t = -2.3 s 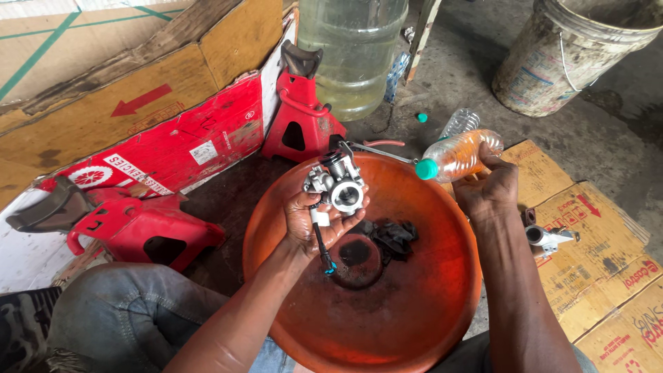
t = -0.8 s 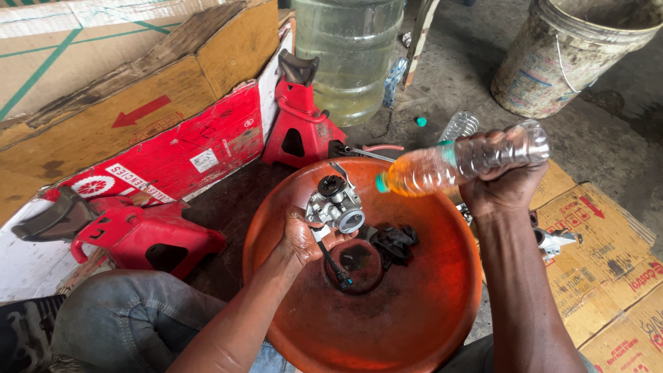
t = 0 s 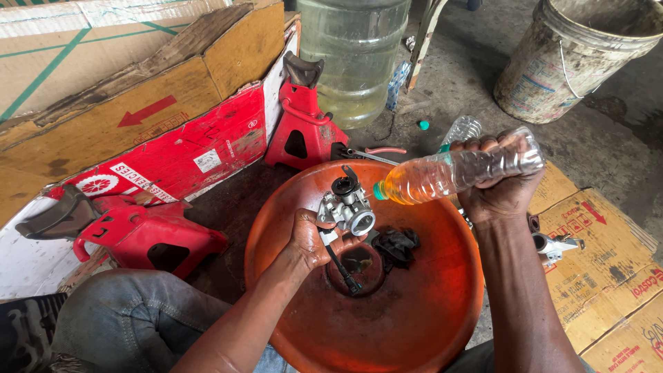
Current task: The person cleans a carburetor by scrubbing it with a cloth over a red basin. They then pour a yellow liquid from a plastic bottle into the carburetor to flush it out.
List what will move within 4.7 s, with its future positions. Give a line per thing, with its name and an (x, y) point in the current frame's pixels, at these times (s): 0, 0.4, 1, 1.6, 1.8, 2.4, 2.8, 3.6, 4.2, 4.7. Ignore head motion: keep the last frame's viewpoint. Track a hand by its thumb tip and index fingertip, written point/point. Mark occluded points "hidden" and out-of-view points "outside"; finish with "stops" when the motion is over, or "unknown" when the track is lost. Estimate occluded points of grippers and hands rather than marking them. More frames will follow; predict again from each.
silver metal carburetor with black cable: (346, 209) (350, 210) (346, 204) (347, 220) (351, 219) (355, 217) (356, 215) (363, 196) (344, 206) (332, 210)
green-capped plastic bottle of yellow liquid: (461, 169) (466, 162) (481, 164) (450, 172) (443, 172) (441, 175) (445, 171) (500, 160) (495, 160) (438, 176)
left hand: (330, 223)/(355, 200) (330, 221)/(355, 196) (340, 223)/(335, 187) (347, 230)/(345, 197) (349, 234)/(351, 200) (353, 230)/(352, 197) (355, 228)/(350, 197) (374, 223)/(383, 212) (327, 201)/(350, 208) (310, 208)/(338, 206)
right hand: (529, 134)/(507, 143) (525, 137)/(514, 154) (524, 154)/(510, 142) (496, 136)/(486, 141) (484, 138)/(478, 145) (490, 139)/(476, 147) (485, 135)/(482, 144) (532, 173)/(530, 172) (545, 150)/(528, 146) (487, 138)/(472, 152)

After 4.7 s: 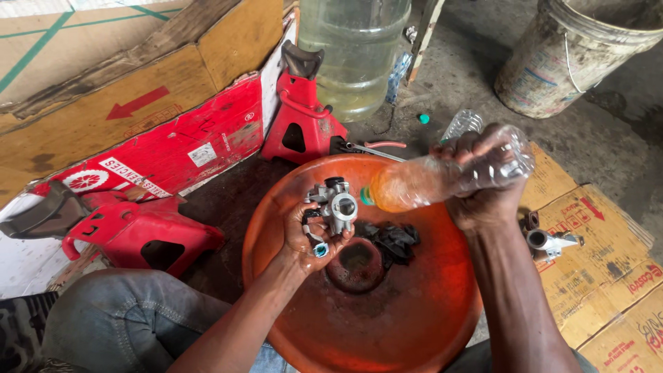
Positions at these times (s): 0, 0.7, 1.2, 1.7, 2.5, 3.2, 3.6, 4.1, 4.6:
silver metal carburetor with black cable: (334, 205) (335, 204) (335, 204) (335, 201) (336, 189) (339, 194) (355, 126) (365, 158) (364, 179)
green-capped plastic bottle of yellow liquid: (448, 174) (443, 180) (443, 182) (447, 179) (458, 157) (457, 160) (460, 164) (460, 164) (443, 181)
left hand: (312, 203)/(340, 202) (314, 200)/(346, 205) (316, 202)/(346, 204) (315, 200)/(340, 198) (317, 193)/(348, 184) (319, 196)/(344, 199) (334, 139)/(340, 102) (361, 178)/(352, 128) (361, 192)/(352, 144)
right hand: (500, 136)/(484, 150) (486, 146)/(478, 163) (487, 147)/(476, 164) (494, 139)/(485, 153) (487, 165)/(470, 155) (484, 158)/(460, 155) (485, 162)/(461, 160) (485, 164)/(463, 160) (460, 165)/(436, 162)

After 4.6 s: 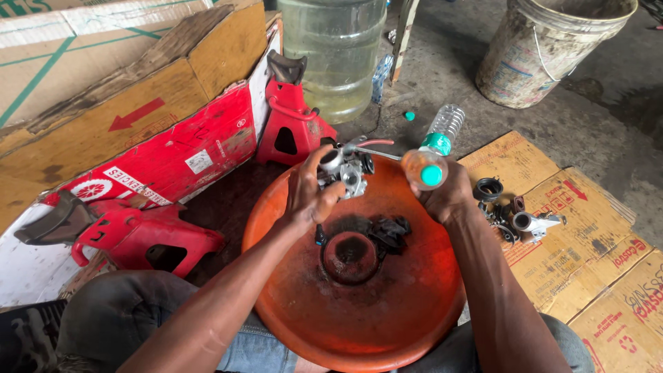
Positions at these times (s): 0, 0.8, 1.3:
green-capped plastic bottle of yellow liquid: (425, 169) (389, 250) (401, 268)
left hand: (343, 182)/(332, 138) (335, 192)/(332, 157) (333, 192)/(325, 157)
right hand: (440, 153)/(417, 152) (376, 231)/(370, 230) (383, 254)/(387, 243)

